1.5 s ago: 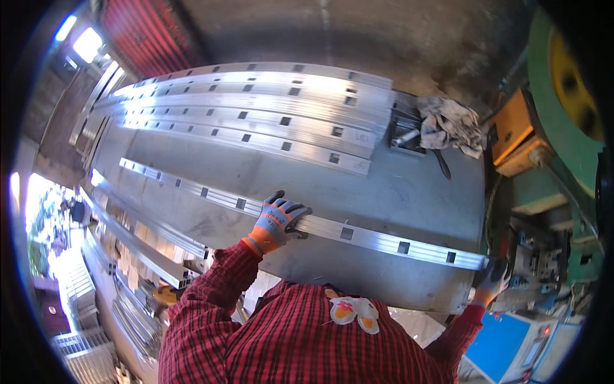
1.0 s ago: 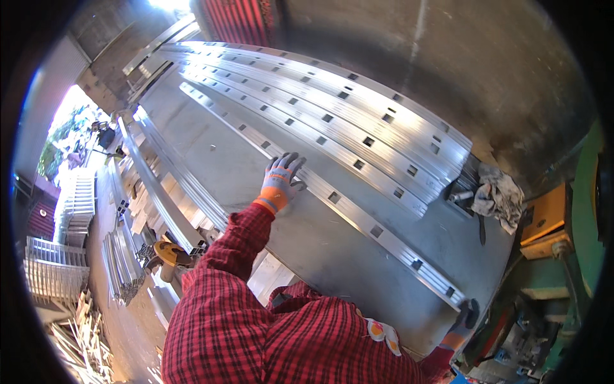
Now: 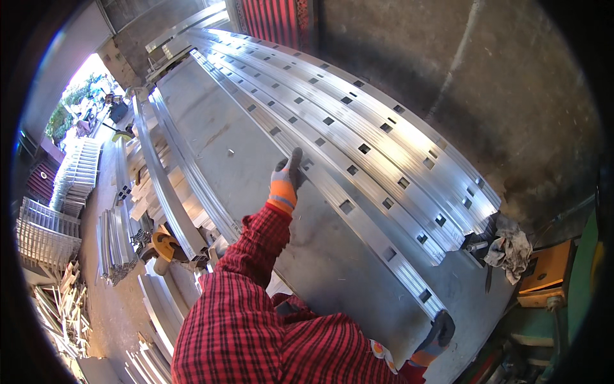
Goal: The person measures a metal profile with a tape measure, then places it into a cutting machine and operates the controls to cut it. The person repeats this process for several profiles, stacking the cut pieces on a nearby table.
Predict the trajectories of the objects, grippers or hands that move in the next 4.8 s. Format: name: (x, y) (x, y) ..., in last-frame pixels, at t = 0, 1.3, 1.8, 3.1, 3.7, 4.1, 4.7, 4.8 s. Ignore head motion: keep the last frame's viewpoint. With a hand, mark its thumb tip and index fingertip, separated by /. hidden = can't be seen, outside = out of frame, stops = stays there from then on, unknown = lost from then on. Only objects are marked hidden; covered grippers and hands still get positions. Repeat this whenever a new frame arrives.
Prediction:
aluminium profile with square holes: (309, 167) (332, 166) (337, 163) (313, 148) stops
plain ribbed aluminium profile: hidden hidden hidden hidden (195, 189) (188, 198) (177, 194) (169, 191)
left hand: (294, 150)/(299, 158) (298, 137)/(302, 137) (317, 144)/(319, 144) (315, 174)/(319, 167) (235, 247)/(235, 246) (228, 229)/(237, 236) (213, 223)/(223, 228) (203, 222)/(216, 224)
right hand: (437, 323)/(440, 319) (433, 279)/(438, 270) (434, 276)/(443, 267) (393, 288)/(400, 275) (345, 287)/(344, 272) (346, 284)/(342, 272) stops

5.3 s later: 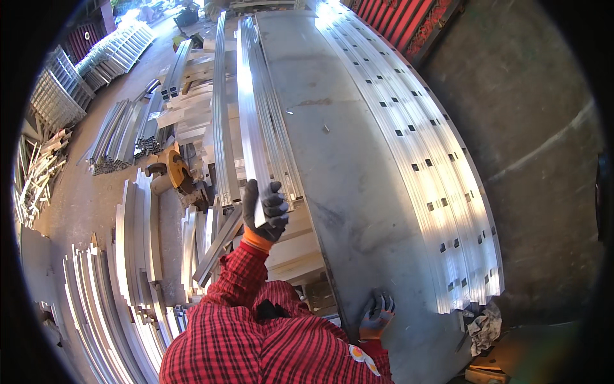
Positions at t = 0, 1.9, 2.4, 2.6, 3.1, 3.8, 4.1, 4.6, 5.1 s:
plain ribbed aluminium profile: (248, 120) (362, 137) (367, 137) (394, 147) (422, 88) (409, 87) (399, 115) (372, 169) (381, 166)
left hand: (249, 182)/(277, 183) (378, 222)/(377, 194) (359, 164)/(360, 172) (370, 156)/(374, 154) (463, 105)/(460, 94) (466, 116)/(460, 97) (411, 94)/(420, 96) (359, 195)/(351, 201) (372, 195)/(367, 194)
right hand: (372, 303)/(376, 292) (386, 294)/(404, 276) (378, 292)/(395, 276) (380, 292)/(401, 277) (384, 243)/(410, 231) (376, 252)/(402, 237) (382, 276)/(406, 258) (379, 303)/(398, 287) (391, 302)/(410, 284)

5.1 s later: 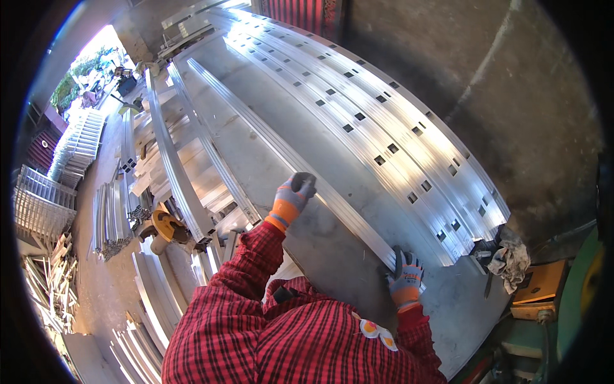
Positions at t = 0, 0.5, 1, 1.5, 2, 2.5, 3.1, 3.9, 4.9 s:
plain ribbed aluminium profile: (283, 151) (281, 156) (285, 153) (286, 159) (299, 162) (354, 221) (406, 289) (431, 307) (437, 294)
left hand: (312, 177)/(311, 177) (345, 209)/(340, 188) (344, 195)/(340, 167) (341, 209)/(341, 183) (349, 216)/(349, 183) (337, 227)/(358, 208) (392, 299)/(416, 280) (351, 236)/(376, 222) (364, 216)/(386, 204)
right hand: (386, 272)/(399, 247) (393, 274)/(406, 252) (395, 273)/(407, 253) (392, 284)/(396, 264) (400, 279)/(412, 261) (389, 301)/(397, 289) (408, 314)/(424, 301) (458, 358)/(472, 347) (464, 353)/(478, 344)

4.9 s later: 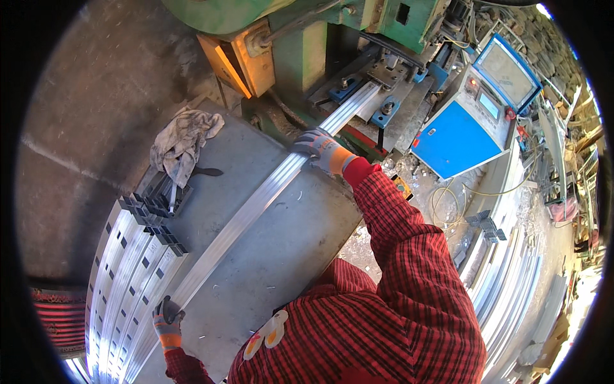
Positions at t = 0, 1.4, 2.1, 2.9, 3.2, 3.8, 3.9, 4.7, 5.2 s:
plain ribbed aluminium profile: (225, 240) (228, 235) (239, 234) (238, 235) (242, 232) (243, 228) (247, 223) (268, 196) (303, 165)
left hand: (182, 317)/(167, 299) (182, 319)/(169, 301) (191, 319)/(179, 300) (207, 304)/(193, 285) (226, 285)/(211, 266) (234, 276)/(219, 256) (236, 273)/(222, 253) (258, 245)/(237, 218) (256, 234)/(234, 209)
right hand: (308, 162)/(292, 148) (305, 162)/(287, 151) (316, 161)/(301, 148) (275, 221)/(256, 200) (304, 193)/(282, 176) (266, 237)/(255, 213) (269, 233)/(259, 209) (297, 196)/(282, 174) (356, 222)/(354, 209)

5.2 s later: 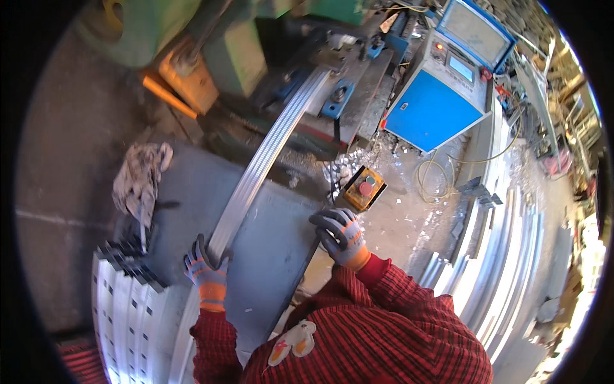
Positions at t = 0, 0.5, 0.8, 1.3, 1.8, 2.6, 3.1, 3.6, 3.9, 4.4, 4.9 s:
plain ribbed aluminium profile: (251, 182) (254, 142) (242, 153) (243, 158) (259, 161) (233, 214) stops
left hand: (227, 258)/(199, 237) (206, 242)/(199, 232) (206, 251)/(194, 238) (210, 253)/(195, 240) (224, 228)/(203, 211) (253, 318)/(250, 310) (259, 318)/(250, 312) stops
right hand: (320, 233)/(314, 220) (353, 187)/(354, 177) (351, 203)/(346, 190) (281, 198)/(268, 180) (338, 223)/(330, 211) (376, 193)/(367, 181) (312, 230)/(296, 217) (295, 251)/(280, 236) stops

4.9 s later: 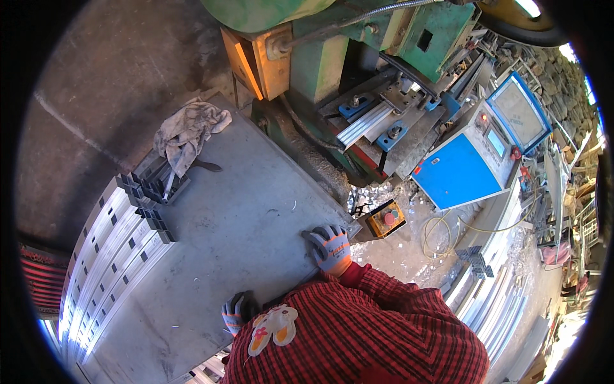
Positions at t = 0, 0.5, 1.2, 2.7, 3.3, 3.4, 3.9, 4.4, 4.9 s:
left hand: (255, 305)/(248, 294) (254, 305)/(248, 294) (248, 306)/(243, 293) (267, 301)/(261, 291) (265, 300)/(260, 289) (265, 300)/(261, 289) (275, 301)/(271, 291) (275, 300)/(270, 291) (288, 296)/(281, 285)
right hand: (314, 250)/(304, 233) (313, 250)/(304, 234) (324, 245)/(321, 231) (386, 228)/(388, 214) (386, 220)/(385, 210) (379, 222)/(379, 211) (313, 260)/(302, 247) (312, 259)/(302, 247) (322, 250)/(310, 242)

